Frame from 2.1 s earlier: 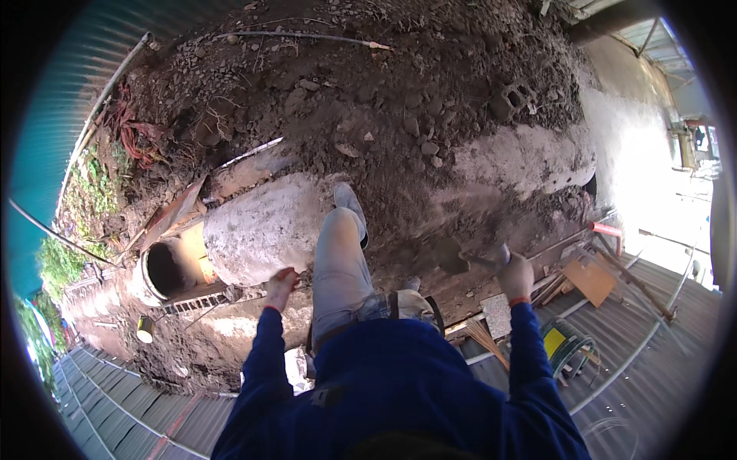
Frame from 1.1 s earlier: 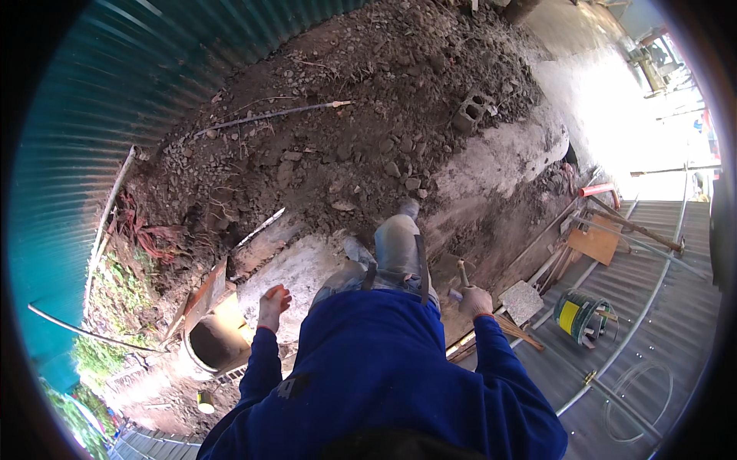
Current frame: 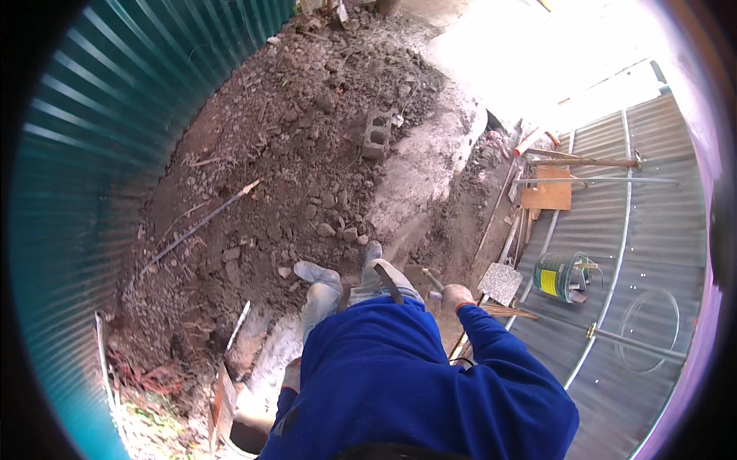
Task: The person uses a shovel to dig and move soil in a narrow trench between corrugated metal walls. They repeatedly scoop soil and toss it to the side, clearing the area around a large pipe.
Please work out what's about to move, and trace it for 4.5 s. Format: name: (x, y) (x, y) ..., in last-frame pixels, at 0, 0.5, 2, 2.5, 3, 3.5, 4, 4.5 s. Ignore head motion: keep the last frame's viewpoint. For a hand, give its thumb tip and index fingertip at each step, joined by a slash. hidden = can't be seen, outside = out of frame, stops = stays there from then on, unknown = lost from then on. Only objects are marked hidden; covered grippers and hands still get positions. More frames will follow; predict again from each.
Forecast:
metal shovel with T-handle: (434, 281) (417, 279) hidden hidden hidden (365, 266) hidden hidden
left hand: (306, 360)/(301, 353) (216, 359)/(220, 360) (202, 252)/(199, 239) (261, 346)/(264, 346) (226, 281)/(226, 283) (201, 312)/(203, 311) (183, 248)/(186, 248) (253, 296)/(258, 298)
right hand: (446, 303)/(445, 298) (414, 302)/(414, 298) (405, 301)/(412, 302) (392, 271)/(402, 272) (371, 263)/(381, 263) (358, 285)/(369, 286) (367, 246)/(376, 248) (344, 184)/(353, 182)

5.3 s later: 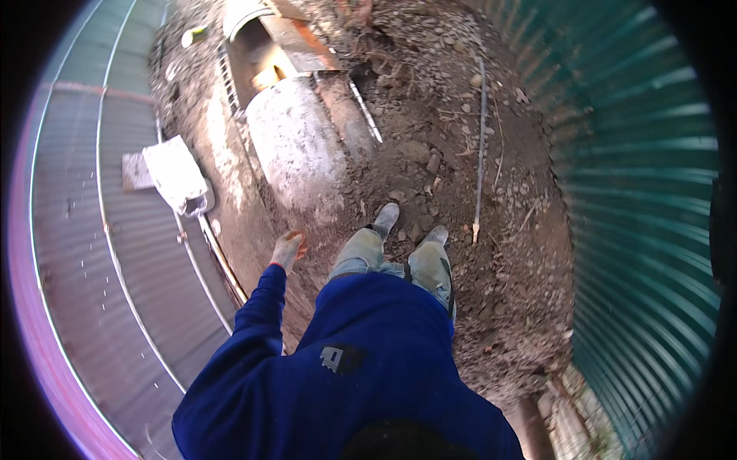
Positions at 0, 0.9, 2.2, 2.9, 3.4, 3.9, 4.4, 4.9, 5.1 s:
metal shovel with T-handle: hidden hidden (424, 291) (362, 291) (299, 278) (176, 192) (133, 181) (157, 186) (158, 172)
left hand: (303, 237)/(302, 232) (309, 270)/(310, 264) (347, 348)/(348, 345) (259, 331)/(264, 329) (234, 290)/(241, 286) (204, 253)/(211, 253) (165, 225)/(169, 220) (178, 175)/(185, 175) (182, 164)/(185, 166)
right hand: (451, 344)/(451, 347) (434, 325)/(437, 324) (442, 272)/(447, 268) (368, 297)/(379, 295) (299, 275)/(309, 279) (179, 202)/(186, 193) (136, 178)/(139, 174) (134, 194)/(135, 190) (135, 182)/(136, 179)

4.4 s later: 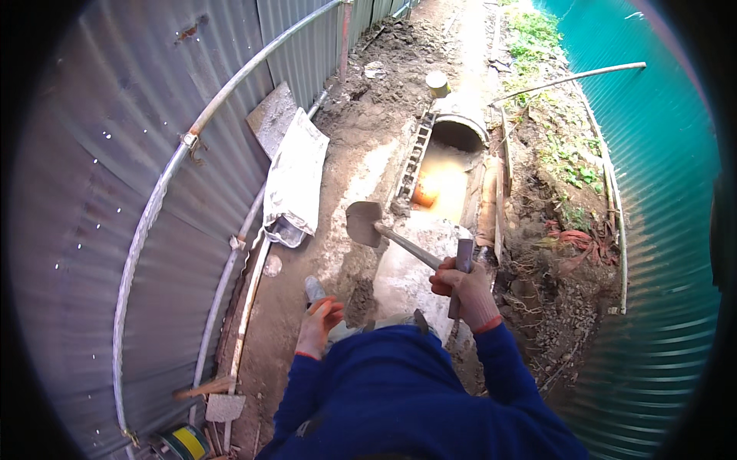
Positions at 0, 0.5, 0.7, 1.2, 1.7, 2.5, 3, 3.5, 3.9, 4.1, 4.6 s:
metal shovel with T-handle: (405, 244) (339, 224) (349, 203) (379, 130) (384, 121) (387, 143) (387, 148) (363, 157) (358, 167) (358, 161) (374, 146)
white woven sack: (296, 176) (296, 176) (296, 176) (296, 176) (317, 165) (309, 182) (243, 266) (230, 305) hidden hidden hidden
left hand: (327, 304)/(333, 299) (353, 227)/(359, 237) (363, 219)/(363, 223) (391, 151)/(392, 157) (303, 180)/(297, 183) (288, 218)/(292, 218) (209, 307)/(198, 308) (280, 245)/(280, 248) (292, 180)/(293, 182) (348, 172)/(353, 184) (374, 162)/(376, 172)
right hand: (441, 272)/(443, 268) (346, 226)/(353, 225) (351, 203)/(357, 203) (391, 138)/(392, 137) (416, 122)/(414, 124) (429, 143)/(425, 147) (426, 141)/(422, 146) (390, 166)/(384, 168) (368, 187)/(365, 190) (367, 191)/(365, 193) (385, 171)/(377, 170)

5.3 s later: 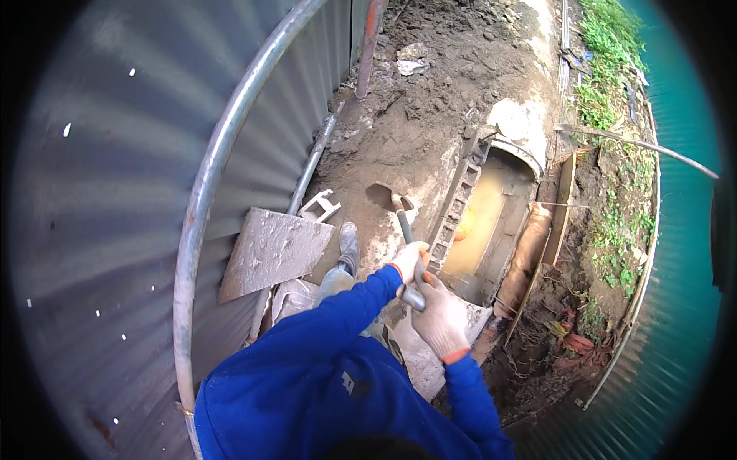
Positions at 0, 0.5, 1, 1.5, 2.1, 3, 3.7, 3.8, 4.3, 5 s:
metal shovel with T-handle: (405, 230) (411, 172) (385, 179) (398, 247) (381, 227) (390, 275) (353, 238) (352, 232) (340, 264) (286, 237)
left hand: (426, 240)/(424, 253) (452, 194)/(449, 210) (407, 180)/(403, 192) (417, 254)/(411, 261) (401, 247)/(401, 266) (408, 278)/(410, 290) (380, 246)/(383, 255) (375, 236)/(382, 245) (310, 263)/(304, 247) (254, 223)/(255, 208)
right hand: (415, 306)/(416, 289) (477, 321)/(469, 306) (421, 288)/(420, 281) (406, 380)/(402, 358) (383, 321)/(389, 305) (412, 320)/(421, 305) (387, 300)/(380, 279) (386, 290)/(381, 271) (349, 280)/(353, 263) (295, 249)/(299, 236)

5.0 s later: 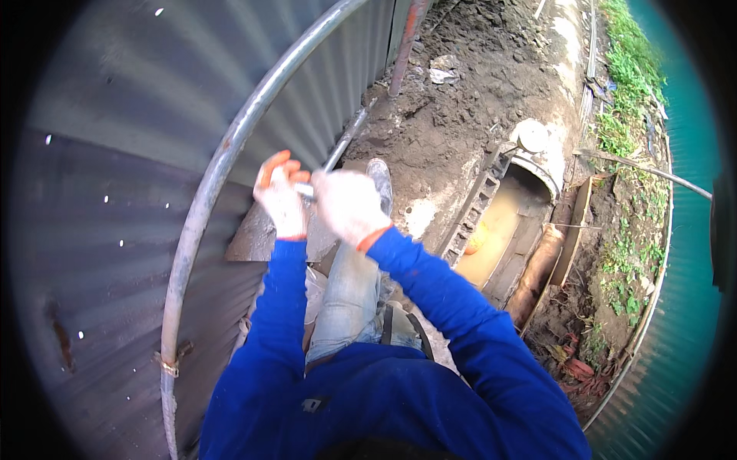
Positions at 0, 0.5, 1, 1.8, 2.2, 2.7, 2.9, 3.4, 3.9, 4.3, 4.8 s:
metal shovel with T-handle: (311, 187) (365, 166) (372, 207) (363, 215) (358, 189) (364, 223) (364, 228) (372, 223) (361, 236) (355, 227) (355, 234)
left hand: (283, 168)/(286, 156) (319, 179)/(317, 167) (338, 246)/(340, 238) (331, 266)/(334, 259) (314, 224)/(316, 217) (336, 303)/(336, 296) (340, 315)/(342, 309) (361, 307)/(362, 306) (346, 238)/(342, 238) (364, 210)/(356, 214) (361, 218)/(361, 220)
right hand: (318, 200)/(324, 188) (359, 208)/(361, 197) (375, 271)/(377, 251) (364, 285)/(364, 266) (348, 248)/(350, 228) (360, 314)/(359, 286) (360, 322)/(360, 294) (392, 306)/(382, 309) (381, 313)/(367, 321) (372, 322)/(363, 325) (368, 328)/(360, 332)

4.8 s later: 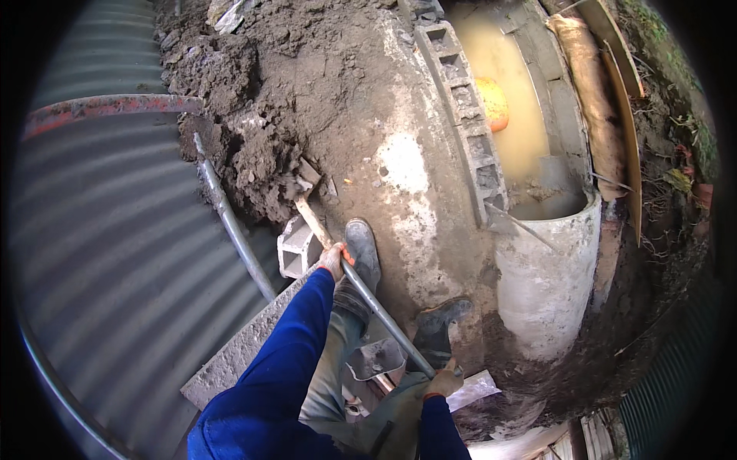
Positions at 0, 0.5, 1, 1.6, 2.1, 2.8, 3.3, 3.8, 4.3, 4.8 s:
metal shovel with T-handle: (351, 273) (396, 313) (446, 398) (453, 420) (504, 421) (624, 383) (644, 359) (590, 400) (533, 430) (479, 435)
left hand: (342, 242)/(344, 245) (395, 284)/(394, 289) (438, 352)/(437, 362) (461, 396)/(458, 400) (515, 410)/(512, 412) (620, 359)/(618, 361) (635, 358)/(633, 359) (580, 403)/(577, 408) (530, 425)/(525, 428) (499, 409)/(500, 415)
right hand: (455, 358)/(449, 364) (488, 415)/(481, 418) (498, 456)/(493, 457) outside outside outside (590, 433)/(593, 430) outside outside outside

